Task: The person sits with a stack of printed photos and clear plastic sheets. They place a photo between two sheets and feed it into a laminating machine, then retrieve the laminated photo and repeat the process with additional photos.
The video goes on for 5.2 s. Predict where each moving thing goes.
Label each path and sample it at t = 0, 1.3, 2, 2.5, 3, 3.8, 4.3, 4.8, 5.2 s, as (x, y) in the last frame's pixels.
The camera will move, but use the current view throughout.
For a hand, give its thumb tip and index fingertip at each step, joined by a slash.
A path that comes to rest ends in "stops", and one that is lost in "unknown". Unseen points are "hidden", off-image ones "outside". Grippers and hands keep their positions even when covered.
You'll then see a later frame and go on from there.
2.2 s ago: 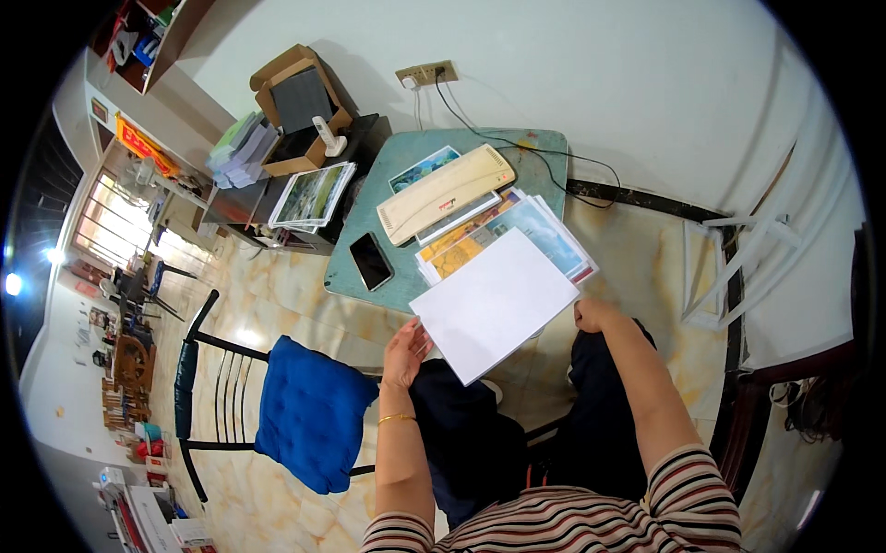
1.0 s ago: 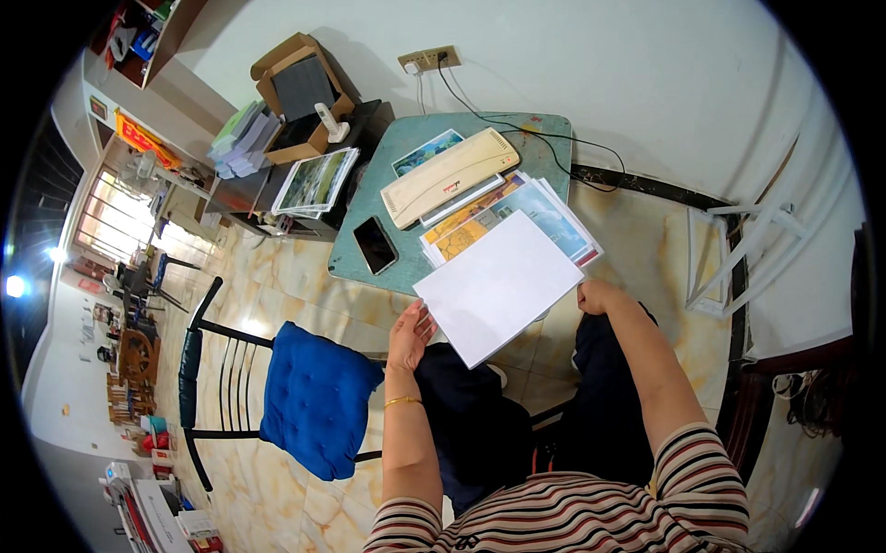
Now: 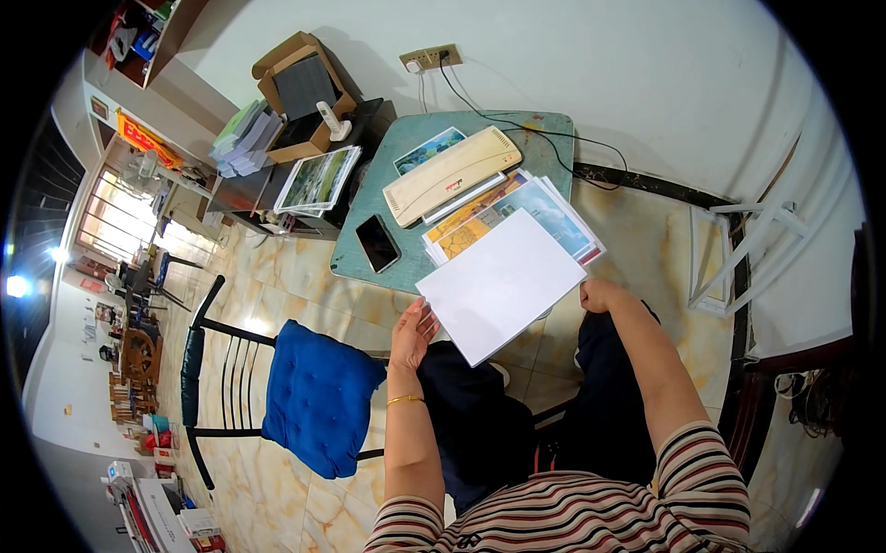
photo of a person by a railing in a clear sleeve: (501, 286) (501, 286) (501, 286) (501, 286) (506, 286) (529, 294) (604, 207) (619, 180) (606, 192)
left hand: (417, 309)/(423, 300) (418, 308)/(428, 302) (419, 307)/(428, 301) (425, 310)/(430, 300) (455, 315)/(461, 306) (455, 314)/(433, 277) (487, 217)/(477, 194) (520, 238)/(519, 219) (531, 248)/(534, 229)
right hand: (586, 305)/(585, 302) (586, 305)/(587, 303) (586, 305)/(587, 303) (586, 304)/(587, 304) (589, 298)/(590, 294) (580, 292)/(576, 272) (591, 163)/(577, 149) (572, 162)/(551, 152) (564, 169)/(542, 161)

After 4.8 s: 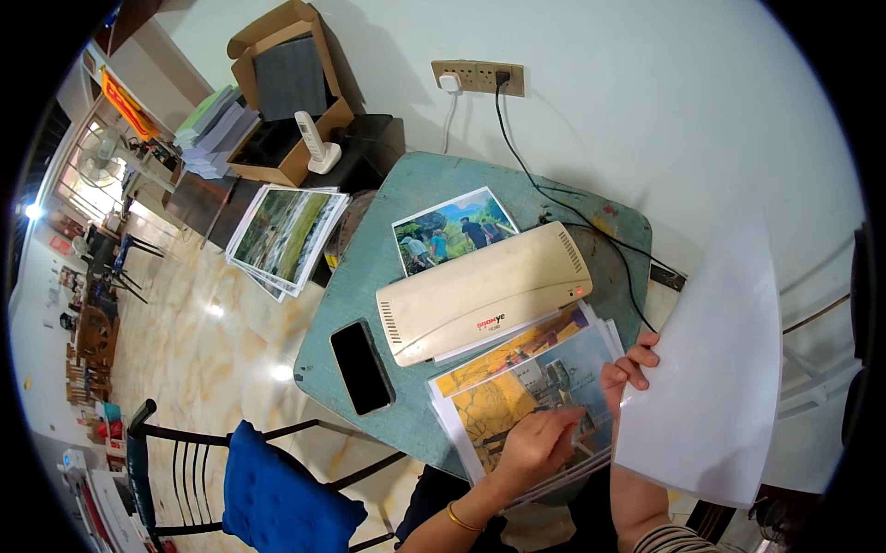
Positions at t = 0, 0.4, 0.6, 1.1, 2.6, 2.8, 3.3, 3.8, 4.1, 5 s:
photo of a person by a railing in a clear sleeve: (706, 373) (685, 384) (669, 377) (655, 369) (647, 373) (640, 376) (639, 377) (619, 379) (517, 402) (529, 402)
left hand: (569, 429)/(577, 410) (576, 437)/(588, 417) (576, 436)/(586, 417) (575, 428)/(584, 411) (581, 418)/(583, 407) (581, 421)/(584, 409) (584, 426)/(586, 416) (570, 408)/(571, 396) (470, 409)/(500, 401) (464, 401)/(469, 385)
right hand: (672, 352)/(655, 335) (657, 353)/(636, 340) (644, 350)/(624, 338) (631, 343)/(609, 336) (623, 343)/(605, 339) (616, 346)/(603, 343) (615, 354)/(604, 350) (619, 363)/(602, 353) (580, 384)/(571, 363) (579, 395)/(578, 388)

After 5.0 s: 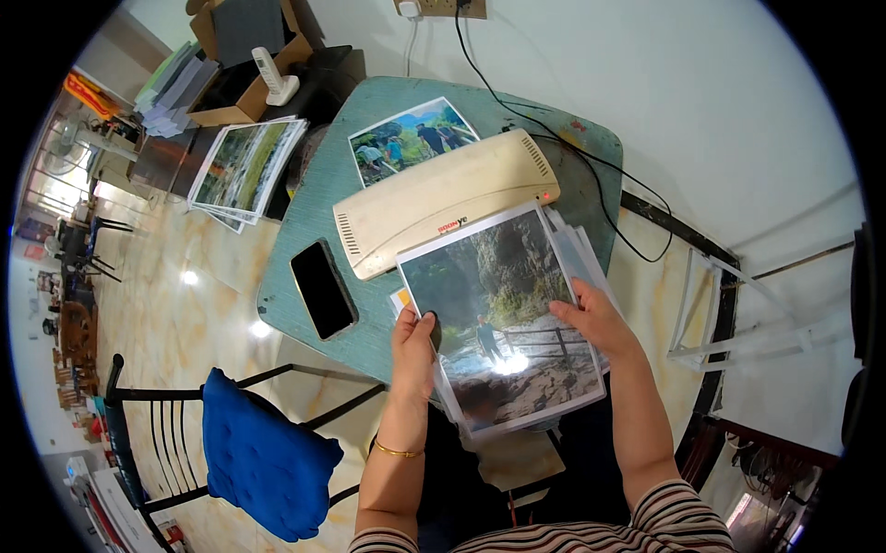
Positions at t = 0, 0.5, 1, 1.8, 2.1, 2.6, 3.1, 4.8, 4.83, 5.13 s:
left hand: (430, 316)/(434, 299) (431, 323)/(431, 303) (428, 323)/(427, 299) (417, 323)/(414, 304) (417, 321)/(414, 301) (414, 317)/(417, 300) (419, 317)/(418, 300) (428, 320)/(434, 305) stops
right hand: (552, 306)/(551, 300) (550, 310)/(551, 305) (548, 312)/(548, 303) (541, 314)/(541, 300) (541, 312)/(540, 298) (545, 305)/(538, 288) (544, 301)/(540, 290) (554, 296)/(551, 274) stops

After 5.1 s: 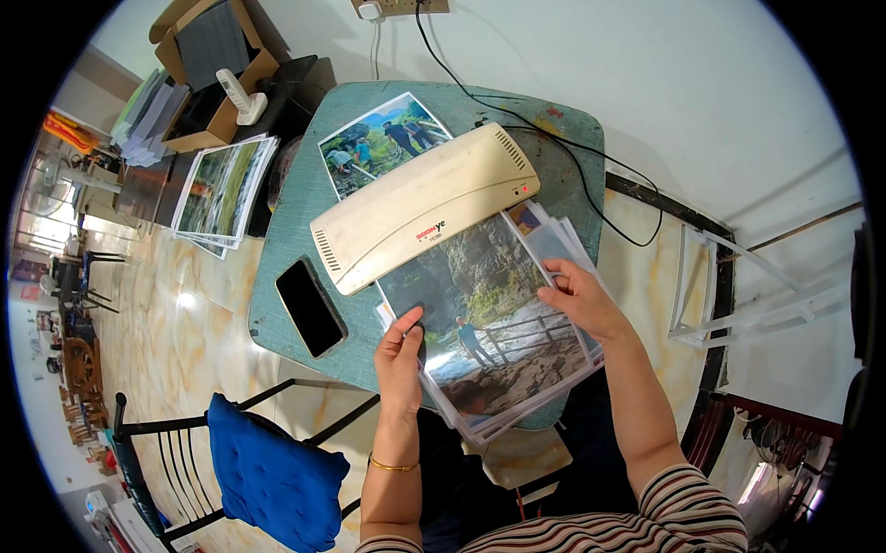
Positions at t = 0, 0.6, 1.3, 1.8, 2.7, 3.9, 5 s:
photo of a person by a railing in a clear sleeve: (480, 311) (478, 312) (464, 322) (455, 323) (479, 304) (474, 309) (475, 313)
left hand: (417, 329)/(421, 313) (414, 328)/(417, 313) (397, 339)/(394, 317) (367, 326)/(371, 311) (409, 325)/(407, 306) stops
right hand: (541, 292)/(538, 270) (538, 296)/(537, 272) (503, 297)/(503, 269) (499, 287)/(501, 263) (534, 290)/(532, 266) stops

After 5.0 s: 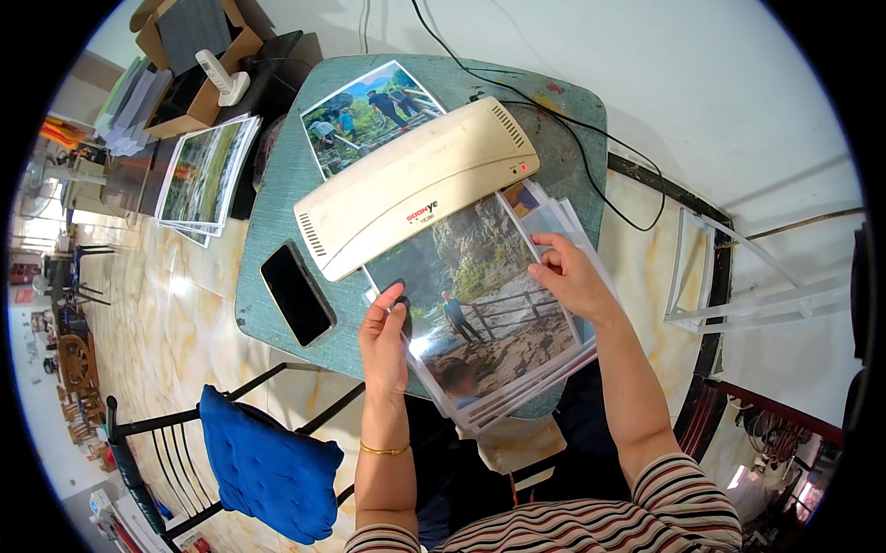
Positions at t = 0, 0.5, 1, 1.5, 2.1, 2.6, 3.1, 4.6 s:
left hand: (399, 306)/(400, 289) (396, 305)/(399, 288) (397, 304)/(398, 286) (397, 303)/(399, 285) (396, 300)/(397, 282) (394, 298)/(396, 281) (394, 296)/(396, 278) (385, 297)/(382, 283)

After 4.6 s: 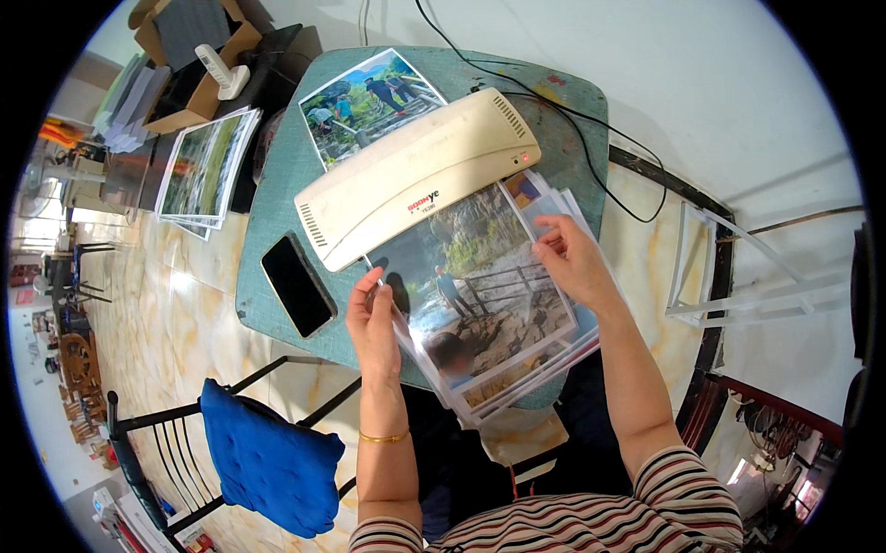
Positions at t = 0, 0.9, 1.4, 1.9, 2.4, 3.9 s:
laminated photo of a group of hikers: (370, 109) (370, 109) (370, 109) (370, 109) (367, 105) (200, 168)
left hand: (385, 286)/(382, 272) (419, 472)/(413, 466) (437, 452)/(434, 446) (326, 375)/(322, 363) (329, 151)/(331, 159) (179, 215)/(189, 216)
right hand: (539, 248)/(540, 224) (570, 399)/(570, 391) (572, 292)/(571, 283) (563, 263)/(561, 227) (561, 271)/(561, 234) (581, 279)/(582, 239)

